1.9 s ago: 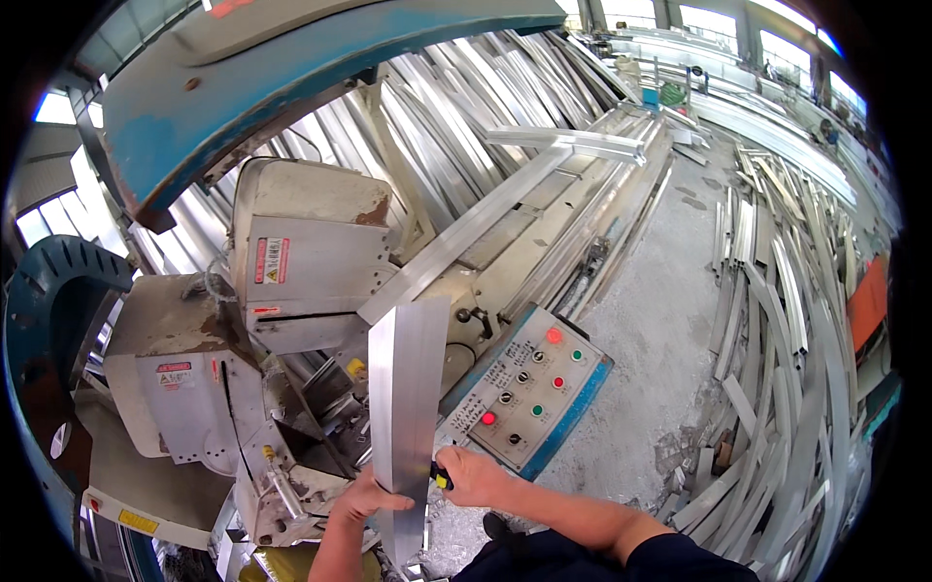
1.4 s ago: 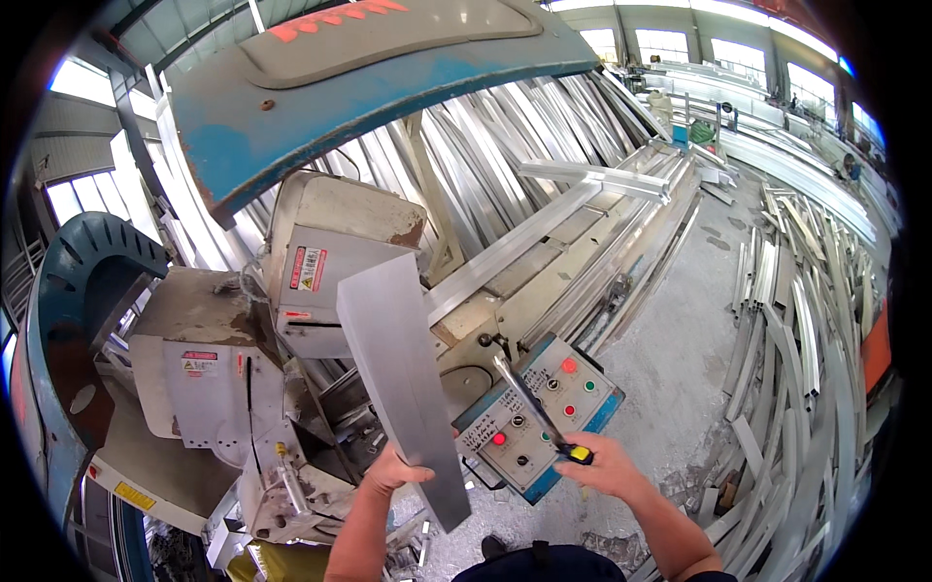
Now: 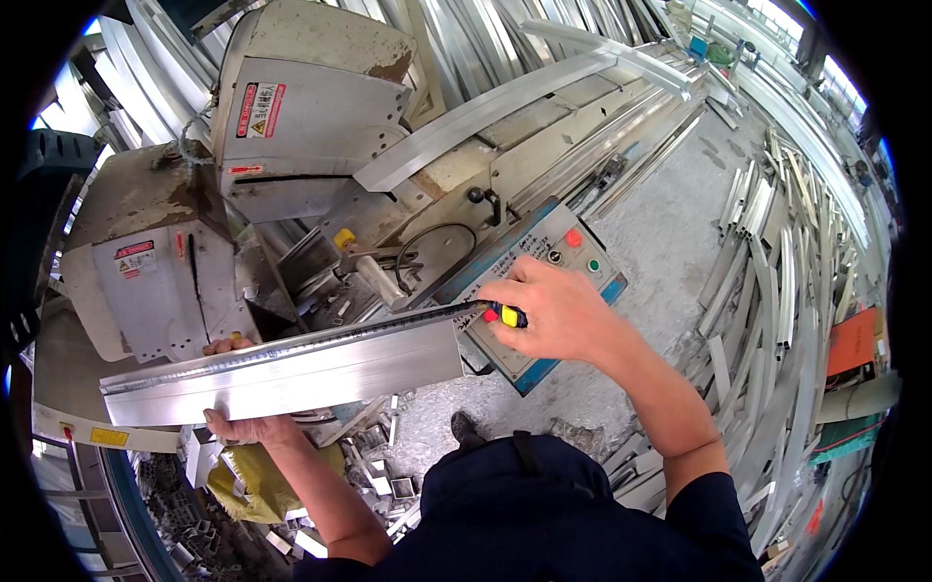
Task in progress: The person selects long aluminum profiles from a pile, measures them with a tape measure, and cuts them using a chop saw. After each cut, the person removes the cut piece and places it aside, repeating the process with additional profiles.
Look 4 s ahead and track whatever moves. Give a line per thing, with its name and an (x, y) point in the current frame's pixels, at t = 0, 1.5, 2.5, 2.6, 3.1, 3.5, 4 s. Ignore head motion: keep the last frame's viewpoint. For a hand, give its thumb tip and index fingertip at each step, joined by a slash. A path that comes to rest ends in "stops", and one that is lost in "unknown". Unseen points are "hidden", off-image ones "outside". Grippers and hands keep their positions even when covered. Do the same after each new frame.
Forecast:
short aluminum profile pair: (284, 375) (283, 393) (268, 333) (270, 329) (258, 288) (279, 267) (293, 262)
blue and yellow tape measure: (510, 314) (499, 323) (521, 306) (514, 301) (492, 289) stops
left hand: (213, 413)/(216, 349) (226, 434)/(217, 368) (269, 403)/(234, 367) (265, 393)/(234, 358) (258, 303)/(243, 274) (280, 281)/(268, 255) (300, 271)/(287, 245)
right hand: (504, 326)/(492, 298) (494, 335)/(480, 308) (509, 312)/(525, 276) (503, 311)/(517, 279) (491, 308)/(497, 273) (531, 353)/(539, 319) (537, 363)/(543, 335)

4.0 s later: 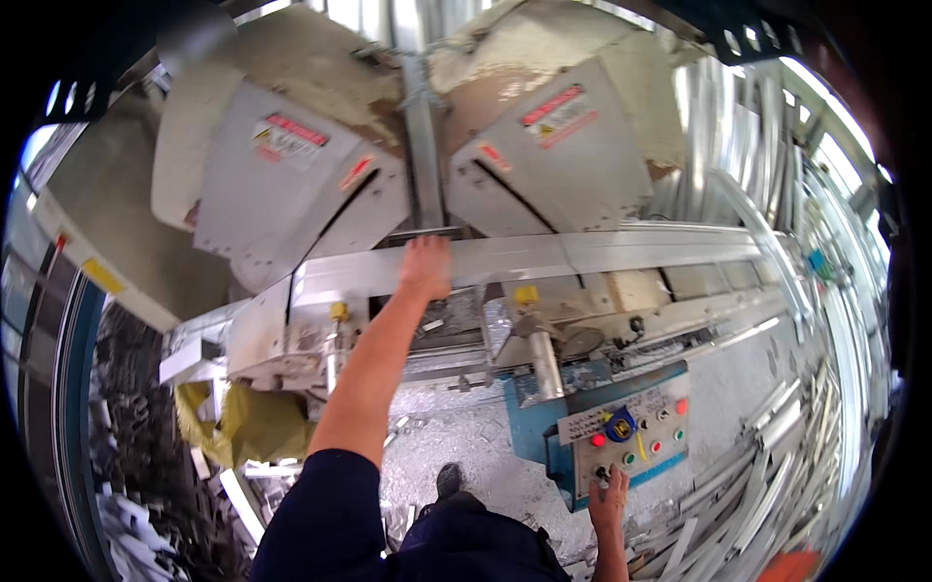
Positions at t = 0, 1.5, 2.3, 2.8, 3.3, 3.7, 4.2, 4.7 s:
short aluminum profile pair: (434, 265) (427, 265) (424, 266) (436, 260) (430, 259) (435, 237) (427, 242) (422, 247)
left hand: (437, 279)/(438, 244) (433, 277)/(434, 243) (429, 276)/(431, 243) (427, 277)/(431, 241) (424, 281)/(426, 239) (436, 254)/(438, 224) (434, 253)/(436, 219) (429, 262)/(430, 227)
right hand: (593, 485)/(612, 466) (601, 474)/(606, 468) (602, 474)/(605, 469) (651, 450)/(663, 442) (662, 440)/(667, 433) (668, 432)/(672, 425) (672, 428)/(669, 423) (670, 440)/(666, 433)

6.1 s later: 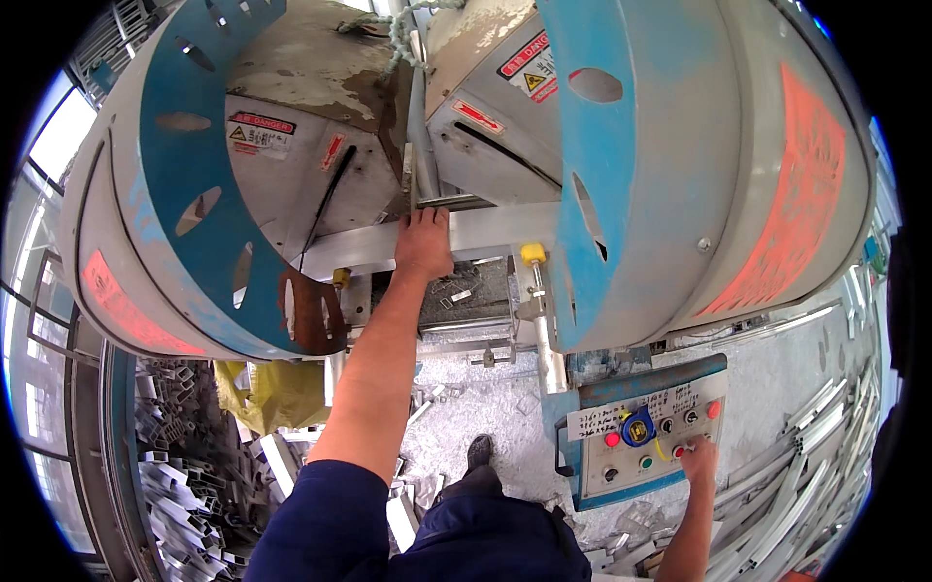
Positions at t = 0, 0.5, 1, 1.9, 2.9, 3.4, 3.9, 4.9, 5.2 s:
short aluminum profile pair: (434, 234) (433, 236) (435, 237) (443, 238) (445, 237) (442, 233) (451, 234) (364, 245) (573, 418)
blue and yellow tape measure: (638, 428) (638, 428) (638, 428) (638, 428) (638, 428) (638, 428) (630, 431) (600, 541) (621, 541)
left hand: (441, 251)/(441, 212) (443, 249)/(444, 214) (442, 250)/(445, 216) (445, 250)/(446, 211) (448, 252)/(445, 213) (442, 248)/(443, 212) (445, 249)/(446, 212) (317, 290)/(318, 247) (488, 510)/(502, 459)
right hand: (690, 451)/(690, 444) (691, 451)/(691, 442) (691, 451)/(691, 443) (694, 451)/(692, 442) (681, 456)/(688, 450) (610, 485)/(619, 469) (623, 442)/(639, 409) (586, 540)/(593, 514) (599, 547)/(620, 519)

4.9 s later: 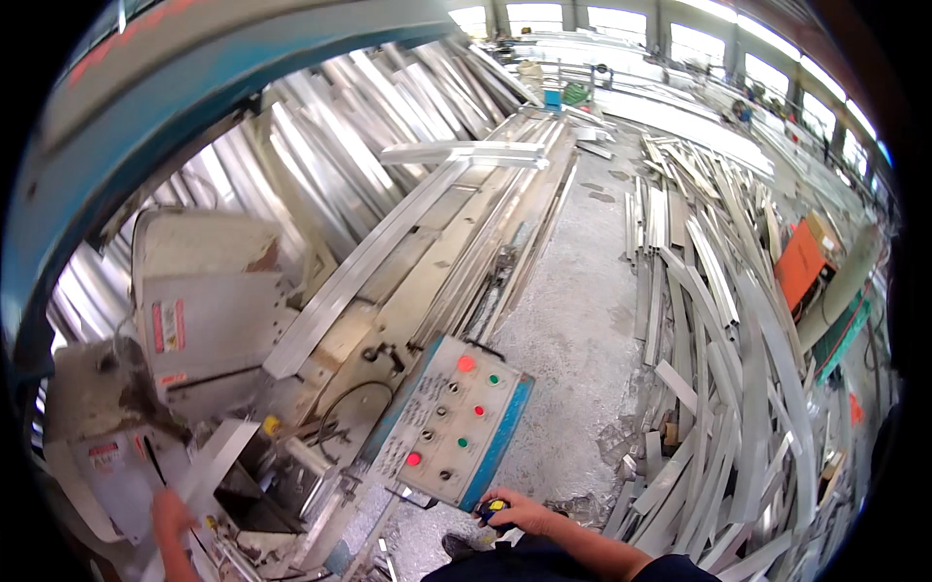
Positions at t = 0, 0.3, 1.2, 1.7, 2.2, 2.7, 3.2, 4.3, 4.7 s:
short aluminum profile pair: (197, 487) (329, 475) (618, 178) (610, 152) (563, 131) (520, 157) (512, 165) (526, 170) (539, 182)
blue and yellow tape measure: (495, 511) (497, 497) (695, 302) (642, 163) (614, 148) (593, 136) (571, 138) (580, 150) (595, 161)
left hand: (198, 529)/(178, 506) (342, 560)/(325, 529) (621, 229)/(625, 215) (631, 201)/(629, 180) (594, 151)/(579, 145) (509, 148)/(488, 138) (508, 159)/(481, 151) (529, 163)/(500, 155) (538, 178)/(515, 170)
right hand: (490, 520)/(481, 502) (501, 514)/(490, 486) (686, 300)/(689, 296) (640, 145)/(633, 149) (613, 141)/(606, 139) (594, 132)/(588, 128) (573, 131)/(567, 127) (583, 142)/(578, 137) (597, 151)/(592, 146)

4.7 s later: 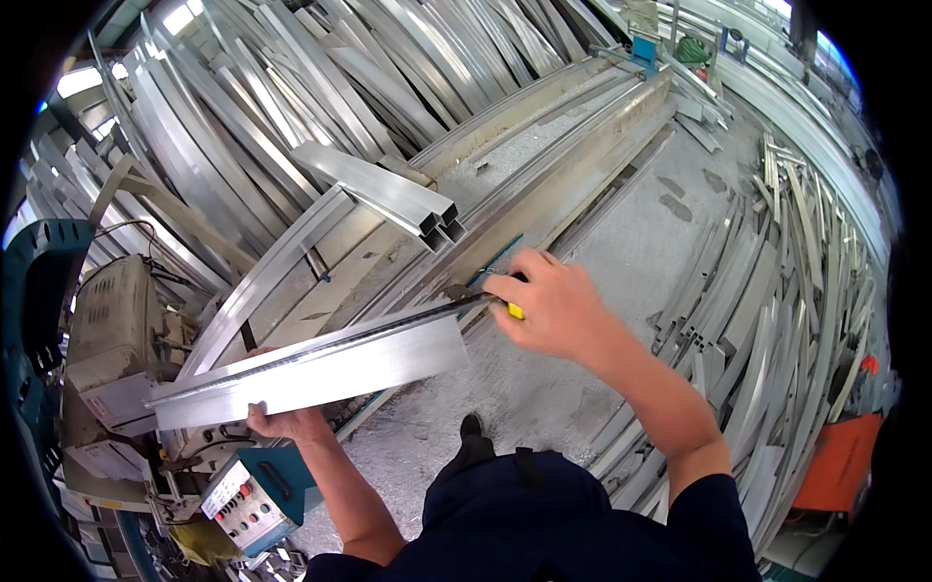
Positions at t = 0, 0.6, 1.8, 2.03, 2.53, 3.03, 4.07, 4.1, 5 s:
short aluminum profile pair: (309, 371) (465, 353) (414, 285) (414, 285) (414, 285) (414, 285) (414, 285) (414, 285) hidden
blue and yellow tape measure: (514, 307) (662, 401) (500, 347) (404, 346) (247, 470) (234, 478) stops
long aluminum profile pair: (255, 284) (255, 284) (255, 284) (255, 284) (255, 284) (255, 284) (259, 363) (260, 367) (227, 358)
left hand: (259, 404)/(255, 359) (454, 332)/(463, 333) (456, 343)/(450, 354) (469, 430)/(462, 440) (414, 526)/(416, 530) outside (158, 485)/(145, 476) (149, 475)/(135, 465) (148, 464)/(137, 443)
right hand: (504, 305)/(498, 288) (658, 395)/(660, 400) (494, 358)/(500, 338) (411, 364)/(406, 346) (262, 477)/(243, 467) (224, 409)/(206, 395) (175, 424)/(153, 419) (173, 431)/(151, 427) (236, 479)/(237, 476)

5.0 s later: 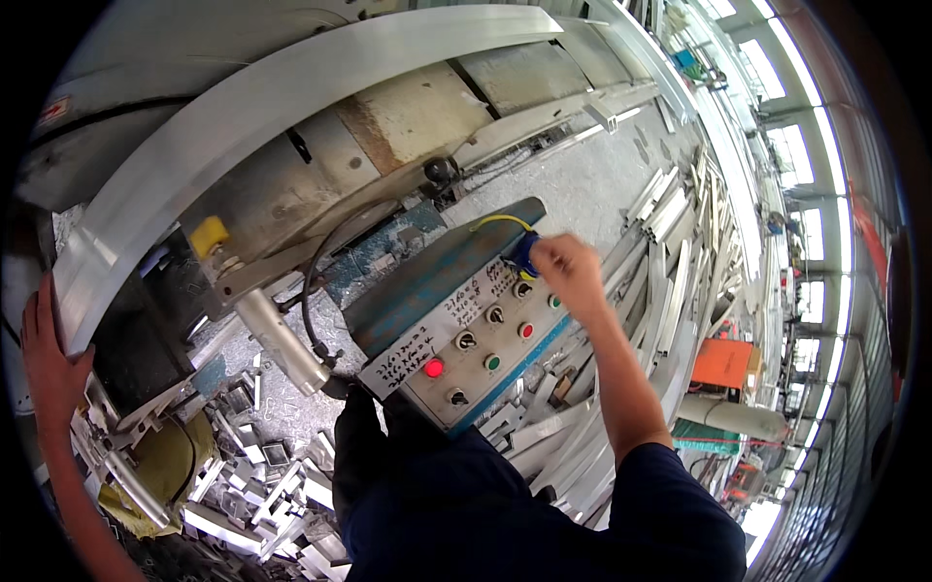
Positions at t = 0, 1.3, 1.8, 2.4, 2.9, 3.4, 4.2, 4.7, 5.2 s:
long aluminum profile pair: (269, 95) (243, 156) (237, 166) (258, 151) (274, 151) (260, 154) (254, 170) (265, 166) (244, 156)
left hand: (68, 348)/(46, 274) (78, 334)/(38, 304) (76, 358)/(34, 320) (67, 360)/(34, 327) (128, 308)/(93, 237) (144, 272)/(116, 213) (133, 285)/(106, 233) (130, 279)/(107, 224) (119, 289)/(90, 225)
right hand: (540, 255)/(540, 249) (465, 280)/(469, 277) (391, 288)/(392, 283) (399, 325)/(397, 316) (423, 304)/(425, 297) (476, 231)/(476, 218) (455, 237)/(454, 230) (458, 236)/(457, 230) (440, 238)/(441, 224)

